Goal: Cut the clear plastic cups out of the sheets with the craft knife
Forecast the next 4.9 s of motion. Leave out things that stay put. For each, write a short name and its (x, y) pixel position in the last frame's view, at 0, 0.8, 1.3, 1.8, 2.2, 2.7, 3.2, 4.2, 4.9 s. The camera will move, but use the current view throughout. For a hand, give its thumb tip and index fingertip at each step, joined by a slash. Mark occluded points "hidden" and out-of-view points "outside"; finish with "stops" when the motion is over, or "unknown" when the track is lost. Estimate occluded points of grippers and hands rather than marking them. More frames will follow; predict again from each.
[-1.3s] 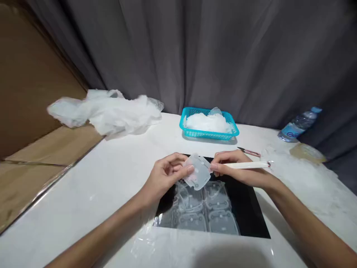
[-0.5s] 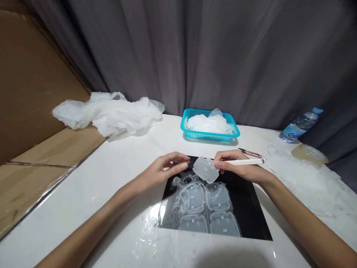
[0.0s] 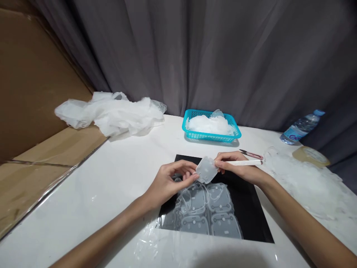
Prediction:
white craft knife: (240, 163) (266, 120) (232, 127) (239, 188) (243, 191) (242, 183) (239, 182) (249, 197) (248, 208)
clear plastic sheet of molded cups: (206, 210) (208, 205) (204, 211) (208, 206) (208, 207) (208, 196) (209, 197) (209, 194) (207, 194)
clear plastic cup: (206, 170) (234, 113) hidden hidden hidden hidden hidden hidden hidden
left hand: (199, 176)/(199, 172) (193, 222)/(190, 211) (184, 154)/(185, 158) (206, 191)/(202, 180) (199, 152)/(195, 155) (196, 140)/(196, 138) (219, 202)/(222, 173) (224, 195)/(224, 174) (223, 198)/(223, 174)
right hand: (215, 163)/(215, 171) (245, 108)/(239, 115) (221, 117)/(219, 122) (222, 177)/(221, 174) (226, 174)/(227, 178) (232, 167)/(231, 170) (228, 163)/(227, 167) (230, 193)/(227, 193) (227, 194)/(225, 196)

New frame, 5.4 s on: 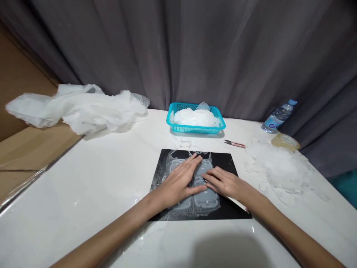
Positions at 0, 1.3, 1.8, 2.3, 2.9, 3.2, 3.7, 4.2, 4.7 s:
white craft knife: (231, 199) (232, 153) (231, 154) (232, 153) (232, 154) (232, 154) (232, 155) (234, 150) (198, 121)
clear plastic cup: hidden (201, 169) (202, 171) (202, 170) (204, 172) (204, 172) (204, 172) (201, 160) (198, 107)
left hand: (207, 189)/(205, 159) (201, 174)/(208, 169) (202, 177)/(207, 173) (202, 174)/(206, 176) (202, 175)/(205, 177) (202, 176)/(204, 179) (202, 176)/(207, 176) (193, 172)/(195, 162) unknown
right hand: (207, 188)/(199, 182) (211, 156)/(205, 160) (212, 159)/(206, 162) (212, 158)/(206, 161) (214, 161)/(207, 165) (214, 161)/(207, 164) (214, 160)/(208, 164) (213, 149)/(207, 152) (190, 110)/(191, 107)

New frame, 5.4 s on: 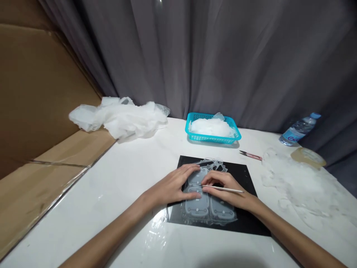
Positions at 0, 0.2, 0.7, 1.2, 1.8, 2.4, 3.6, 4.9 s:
white craft knife: (222, 188) (222, 193) (221, 193) (230, 212) (232, 189) (235, 158) (234, 163) (234, 164)
clear plastic sheet of molded cups: (208, 195) (209, 197) (209, 198) (208, 197) (210, 198) (205, 203) stops
clear plastic cup: hidden hidden hidden hidden (207, 167) (204, 163) (199, 173) (199, 175)
left hand: (202, 199)/(203, 170) (202, 199)/(204, 170) (203, 199)/(204, 170) (203, 200)/(203, 165) (202, 198)/(202, 164) (193, 191)/(202, 164) (194, 166)/(193, 176) (195, 167)/(192, 179)
right hand: (204, 190)/(202, 187) (204, 191)/(202, 190) (205, 191)/(203, 192) (207, 196)/(205, 197) (219, 163)/(214, 165) (214, 159)/(210, 166) (217, 167)/(209, 172) (215, 169)/(208, 173)

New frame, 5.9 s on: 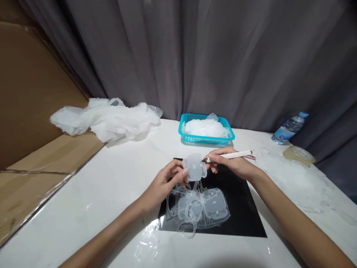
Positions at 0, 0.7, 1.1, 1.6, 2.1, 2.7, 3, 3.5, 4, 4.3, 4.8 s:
white craft knife: (230, 156) (208, 150) (236, 203) (237, 205) (241, 213) (246, 212) (244, 214) (243, 212) (249, 220) (243, 228) (250, 242)
clear plastic sheet of molded cups: (200, 207) (197, 207) (202, 201) (202, 200) (205, 189) (202, 184) stops
left hand: (188, 172)/(187, 176) (187, 224)/(183, 215) (187, 160)/(186, 158) (209, 205)/(204, 187) (209, 212)/(204, 169) (212, 206)/(218, 193) (211, 207)/(216, 198) (211, 207)/(216, 197) (211, 207)/(215, 198) (211, 207)/(215, 198) (211, 207)/(214, 186)
right hand: (208, 155)/(205, 164) (196, 140)/(194, 142) (212, 192)/(211, 182) (220, 187)/(218, 185) (223, 199)/(219, 186) (227, 210)/(220, 207) (225, 212)/(217, 210) (224, 212)/(216, 208) (226, 210)/(220, 211) (221, 210)/(217, 208) (223, 212)/(214, 206)

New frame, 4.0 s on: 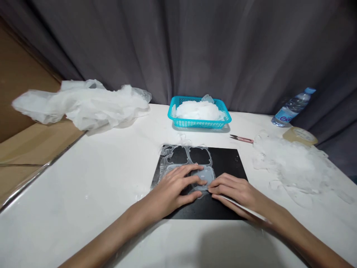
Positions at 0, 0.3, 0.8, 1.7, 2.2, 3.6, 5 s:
white craft knife: (240, 206) (234, 214) (240, 228) (228, 204) (232, 188) (236, 205) (286, 144)
clear plastic sheet of molded cups: (189, 171) (188, 171) (188, 170) (185, 169) (185, 169) (199, 164) (198, 171)
left hand: (200, 194)/(206, 185) (201, 195)/(206, 184) (200, 195)/(205, 173) (195, 193)/(200, 190) (195, 191)/(199, 188) (200, 177)/(196, 186) (193, 172)/(191, 170)
right hand: (215, 197)/(209, 198) (211, 197)/(207, 195) (214, 199)/(205, 193) (208, 191)/(201, 184) (210, 178)/(204, 170) (216, 183)/(208, 168) (276, 150)/(275, 144)

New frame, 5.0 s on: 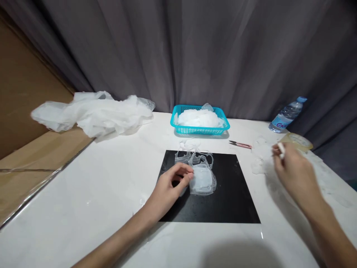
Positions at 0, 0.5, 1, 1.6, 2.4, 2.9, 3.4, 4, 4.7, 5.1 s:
white craft knife: (281, 149) (284, 153) (296, 151) (314, 148) (223, 187) (221, 178) (210, 165) (232, 187) (233, 204) (244, 199)
clear plastic sheet of molded cups: (200, 174) (202, 171) (202, 173) (203, 170) (201, 173) (200, 172) (193, 174) (187, 182) (189, 180) (188, 179)
left hand: (195, 176)/(193, 174) (196, 183)/(194, 186) (199, 185)/(199, 185) (200, 181)/(200, 182) (201, 192)/(202, 187) (201, 191)/(203, 191) (195, 178)/(188, 161) (183, 205)/(190, 182) (193, 203)/(207, 192) (210, 202)/(207, 194)
right hand: (272, 155)/(272, 150) (279, 157)/(276, 148) unknown

